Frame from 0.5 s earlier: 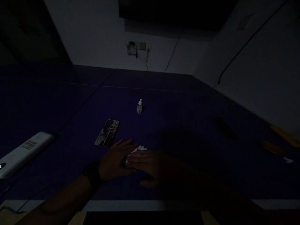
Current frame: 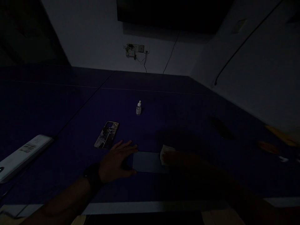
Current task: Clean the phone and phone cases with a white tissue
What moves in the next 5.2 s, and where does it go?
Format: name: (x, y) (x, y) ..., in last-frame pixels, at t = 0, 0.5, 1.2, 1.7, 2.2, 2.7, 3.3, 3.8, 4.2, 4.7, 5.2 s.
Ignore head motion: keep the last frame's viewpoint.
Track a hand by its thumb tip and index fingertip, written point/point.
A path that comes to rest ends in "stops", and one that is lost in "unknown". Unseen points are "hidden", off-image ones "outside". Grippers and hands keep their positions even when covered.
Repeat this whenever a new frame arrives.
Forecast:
blue smartphone: (152, 162) (151, 162) (151, 162) (151, 163) (154, 163) (159, 166) (166, 159) (163, 151) (168, 141) (158, 136) (153, 144)
patterned phone case: (107, 134) (107, 134) (107, 134) (109, 132) (128, 142) (153, 153) (160, 161) (161, 154) (165, 144) (156, 141) (152, 146)
white tissue: (166, 154) (155, 116) stops
left hand: (134, 176)/(139, 152) (134, 179)/(140, 152) (136, 178)/(139, 147) (115, 143)/(107, 129) (128, 147)/(133, 128) (158, 164)/(154, 143) (157, 173)/(161, 152) (158, 162)/(158, 142) (166, 154)/(156, 130) (149, 136)/(149, 133) (148, 146)/(147, 142)
right hand: (177, 167)/(164, 161) (155, 111)/(155, 111) (167, 132)/(165, 128) (162, 178)/(157, 154) (164, 175)/(160, 156) (163, 175)/(162, 143) (171, 159)/(169, 144) (166, 160)/(161, 153) (173, 137)/(170, 130) (160, 135)/(159, 125) (159, 144)/(159, 136)

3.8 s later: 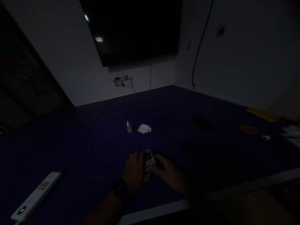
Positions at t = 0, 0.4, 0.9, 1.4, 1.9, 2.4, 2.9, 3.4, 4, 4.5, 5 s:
blue smartphone: (148, 159) (143, 148) (132, 147) (130, 153) (132, 152) (132, 145) (139, 152) (137, 157) (137, 155) (132, 161) (133, 161)
patterned phone case: (148, 162) (143, 151) (133, 151) (130, 155) (132, 155) (133, 146) (139, 152) (137, 157) (137, 156) (132, 162) (133, 162)
left hand: (150, 170)/(146, 152) (146, 160)/(135, 142) (126, 148)/(128, 146) (127, 156)/(127, 154) (124, 151)/(123, 149) (113, 150)/(112, 145) (135, 155)/(134, 148) (131, 160)/(133, 154) (129, 159)/(131, 156) (132, 161)/(133, 159) (131, 161)/(133, 160)
right hand: (150, 165)/(148, 161) (147, 145)/(148, 139) (135, 146)/(136, 137) (136, 152)/(137, 147) (135, 150)/(137, 143) (142, 143)/(144, 136) (139, 157)/(141, 150) (137, 159)/(135, 157) (138, 157)/(141, 150) (137, 161)/(136, 158) (135, 160)/(135, 161)

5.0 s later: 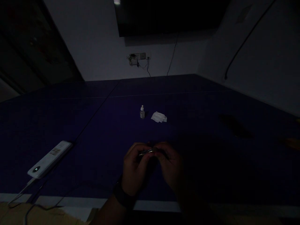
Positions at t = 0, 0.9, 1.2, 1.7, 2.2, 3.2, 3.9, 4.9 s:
blue smartphone: (150, 151) (158, 150) (156, 144) (150, 147) stops
patterned phone case: (150, 153) (158, 151) (156, 145) (150, 148) stops
left hand: (150, 152)/(151, 151) (153, 163)/(149, 143) (154, 151)/(156, 151) (153, 170)/(144, 157) (158, 170)/(146, 159) (135, 134)/(137, 128) unknown
right hand: (153, 151)/(153, 152) (170, 137)/(166, 137) (160, 136)/(160, 131) (148, 135)/(150, 134) (150, 136)/(151, 133) (161, 134)/(158, 128) (160, 140)/(156, 134) (156, 141)/(153, 134)

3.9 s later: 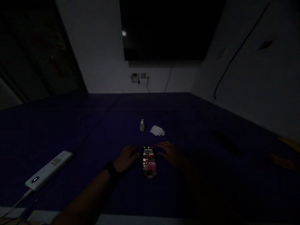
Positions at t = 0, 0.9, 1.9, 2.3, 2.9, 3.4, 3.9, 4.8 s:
blue smartphone: (150, 162) (150, 162) (149, 151) (151, 146) (146, 145) (148, 151) (146, 155) (145, 158)
patterned phone case: (150, 162) (150, 162) (149, 151) (150, 146) (146, 145) (148, 151) (146, 155) (145, 158)
right hand: (158, 153)/(155, 147) (155, 154)/(151, 147) (155, 140)/(153, 138) (149, 148)/(151, 144) (148, 151)/(145, 141) (153, 149)/(148, 145) (148, 155)/(145, 156) (148, 157)/(146, 163)

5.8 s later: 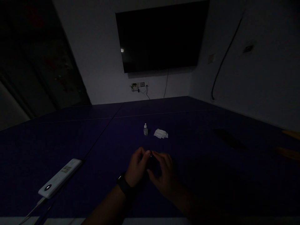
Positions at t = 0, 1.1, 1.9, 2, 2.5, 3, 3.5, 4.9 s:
blue smartphone: (152, 160) (157, 160) (165, 155) (167, 154) (162, 156) stops
patterned phone case: (151, 159) (156, 159) (149, 153) (145, 153) (135, 160) (135, 161) (140, 151) (138, 157)
left hand: (150, 151)/(146, 160) (155, 149)/(153, 158) (150, 140)/(154, 145) (145, 138)/(150, 145) (135, 141)/(134, 142) (140, 150)/(134, 152) (140, 145)/(139, 151) (121, 147)/(119, 146)
right hand: (150, 167)/(151, 154) (149, 161)/(156, 158) (168, 145)/(167, 138) (171, 140)/(165, 134) (159, 140)/(157, 140) unknown

